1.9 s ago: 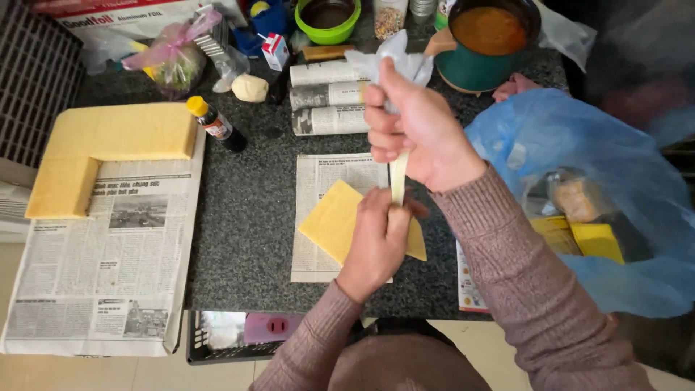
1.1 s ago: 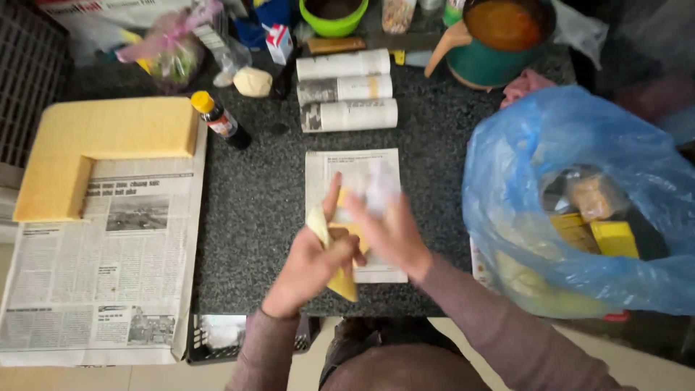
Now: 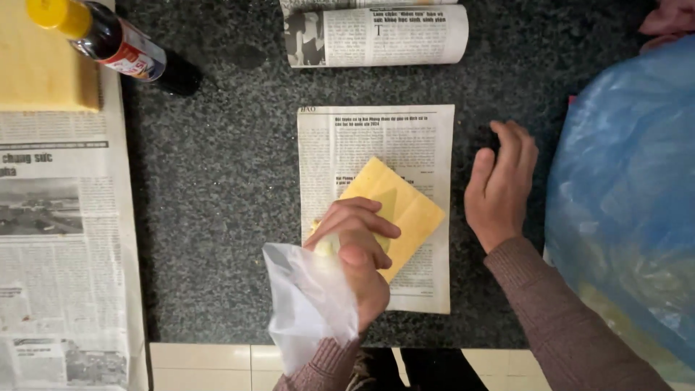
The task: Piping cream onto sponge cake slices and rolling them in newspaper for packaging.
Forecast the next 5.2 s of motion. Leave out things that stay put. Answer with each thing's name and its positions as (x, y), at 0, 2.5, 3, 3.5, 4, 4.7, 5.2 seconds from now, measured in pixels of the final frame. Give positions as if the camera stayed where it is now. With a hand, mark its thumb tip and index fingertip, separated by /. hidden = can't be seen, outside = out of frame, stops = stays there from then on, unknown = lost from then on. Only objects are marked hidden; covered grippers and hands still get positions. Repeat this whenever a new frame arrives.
piping bag of yellow cream: (331, 252) (322, 318) (320, 324) (283, 312) outside (575, 157) (512, 161)
left hand: (348, 256)/(382, 266) (306, 292)/(309, 272) (317, 324)/(325, 317) (305, 304)/(318, 299) outside/(196, 317) outside/(453, 335) (142, 152)/(50, 104)
right hand: (486, 150)/(491, 123) (486, 155)/(493, 131) (482, 155)/(491, 133) (483, 153)/(492, 130) (502, 140)/(502, 114) (532, 207)/(586, 134) (480, 208)/(538, 163)

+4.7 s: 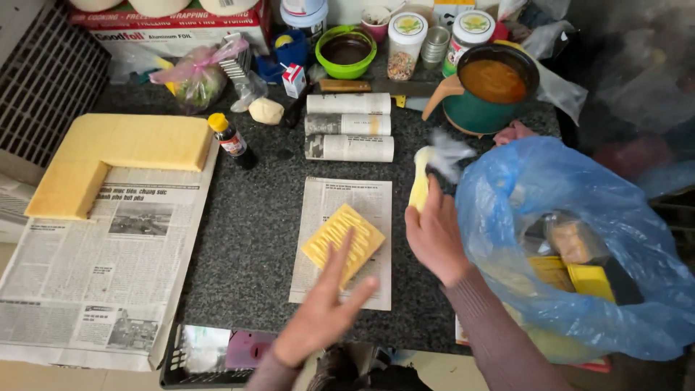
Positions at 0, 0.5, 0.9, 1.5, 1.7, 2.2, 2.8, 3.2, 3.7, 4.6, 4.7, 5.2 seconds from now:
piping bag of yellow cream: (421, 185) (422, 208) stops
dark sauce bottle with yellow cap: (232, 142) (232, 142) (237, 138) (315, 168) (336, 182) (344, 189) stops
left hand: (375, 280)/(349, 228) (230, 175)/(199, 154) (253, 141)/(228, 132) (331, 176)/(317, 161) (349, 191)/(337, 171) (360, 204)/(348, 176) (347, 213)/(321, 174) (324, 313)/(328, 296) (325, 311)/(329, 305) (327, 288)/(322, 287) (330, 283)/(323, 280) (337, 261)/(324, 250)
right hand: (411, 213)/(431, 179) (406, 238)/(435, 211) (354, 310)/(357, 287) (361, 314)/(360, 314) (358, 315)/(359, 315) (361, 316)/(362, 311) (357, 312)/(356, 306) (360, 311)/(356, 302) (357, 312)/(354, 307) (357, 288)/(361, 289) (355, 282)/(363, 284) (351, 262)/(362, 265)

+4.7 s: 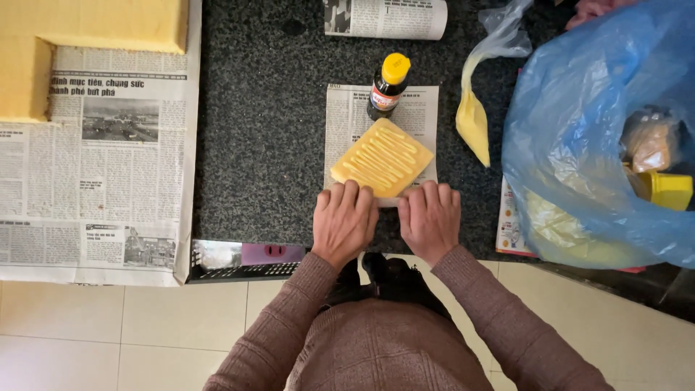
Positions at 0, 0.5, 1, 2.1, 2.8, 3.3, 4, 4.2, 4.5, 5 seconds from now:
square sponge cake slice: (383, 161) (385, 152) (386, 152) (387, 143) (385, 134) (383, 125) stops
dark sauce bottle with yellow cap: (388, 88) (388, 88) (388, 88) (388, 88) (388, 88) (388, 88) (388, 88) (389, 85) (324, 39) outside
left hand: (374, 201)/(364, 198) (380, 176)/(364, 162) (380, 174)/(364, 161) (379, 161)/(364, 144) (379, 144)/(364, 127) (380, 129)/(364, 116) (389, 117)/(365, 86) (401, 107)/(375, 63) (354, 48)/(328, 28) (242, 2)/outside
right hand: (400, 199)/(408, 201) (396, 177)/(407, 179) (396, 175)/(406, 177) (398, 158)/(407, 162) (398, 141)/(408, 144) (395, 121)/(409, 129) (393, 116)/(404, 126) (393, 114)/(403, 125) (388, 112)/(400, 127) (384, 113)/(401, 129)

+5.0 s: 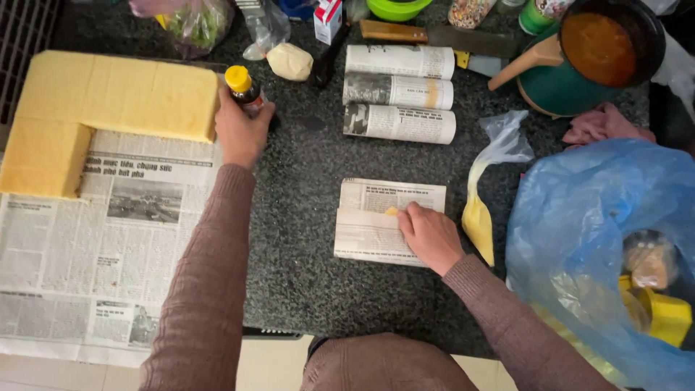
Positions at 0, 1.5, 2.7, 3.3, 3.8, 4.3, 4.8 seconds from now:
small newspaper wrapping sheet: (389, 223) (393, 219) (388, 211) (387, 209) (391, 207) stops
left hand: (272, 106)/(235, 88) (385, 195)/(371, 196) (407, 234)/(407, 214) (393, 242)/(405, 205) (395, 241)/(404, 205) (389, 235)/(401, 198) (387, 231)/(394, 196)
right hand: (395, 213)/(411, 227) (398, 201)/(408, 202) (393, 192)/(408, 192) (396, 183)/(410, 180) (394, 251)/(392, 192) (395, 242)/(392, 183) (393, 234)/(389, 180)

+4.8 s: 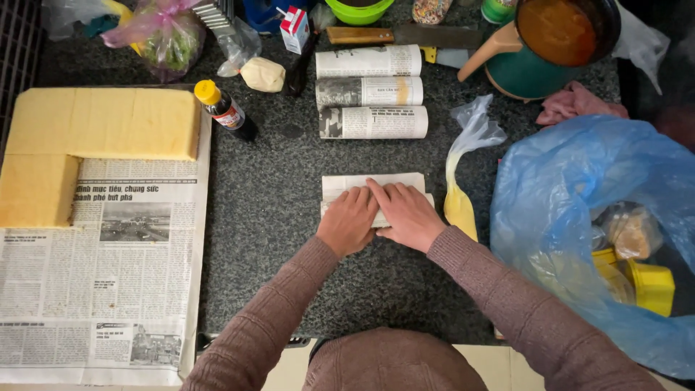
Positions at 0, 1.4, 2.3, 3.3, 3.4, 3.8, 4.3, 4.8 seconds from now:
small newspaper wrapping sheet: (376, 203) (377, 205) (375, 204) (381, 198) (379, 196) (379, 173) (379, 149) (381, 157)
left hand: (373, 230)/(376, 194) (382, 225)/(370, 176) (374, 212)/(348, 160) (380, 202)/(388, 194) (379, 201)/(388, 195) (381, 175)/(387, 170) (377, 158)/(387, 147) (434, 253)/(439, 214)
right hand: (379, 232)/(368, 180) (377, 232)/(376, 173) (383, 212)/(397, 167) (404, 167)/(432, 130) (413, 165)/(441, 132) (425, 185)/(451, 157) (410, 199)/(425, 174) (389, 197)/(368, 180)

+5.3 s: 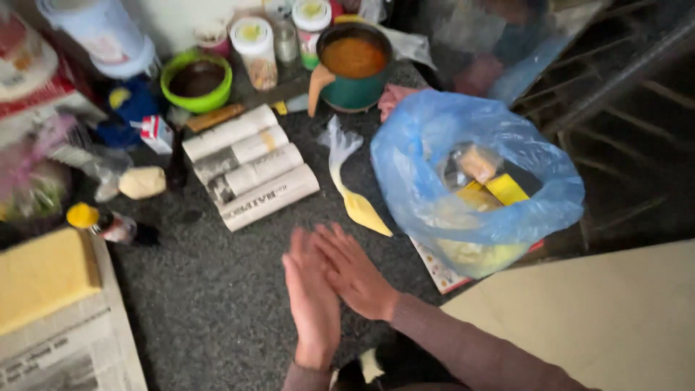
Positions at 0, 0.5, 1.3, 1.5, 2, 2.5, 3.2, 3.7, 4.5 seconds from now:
stack of yellow plastic trays: (506, 191) (504, 190) (500, 189) (524, 169) (562, 133) (376, 215) (252, 285) (237, 284) (257, 289)
left hand: (293, 249)/(312, 220) (441, 225)/(431, 201) (489, 220)/(486, 199) (494, 221)/(491, 199) (516, 159)/(534, 145) (394, 257)/(390, 257) (264, 310)/(268, 311) (184, 311)/(180, 309) (216, 295)/(194, 287)
right hand: (323, 268)/(312, 235) (542, 118)/(497, 110) (503, 201)/(487, 179) (522, 177)/(506, 151) (562, 172)/(589, 136) (382, 240)/(366, 197) (234, 306)/(239, 279) (206, 287)/(227, 265) (233, 293)/(245, 271)

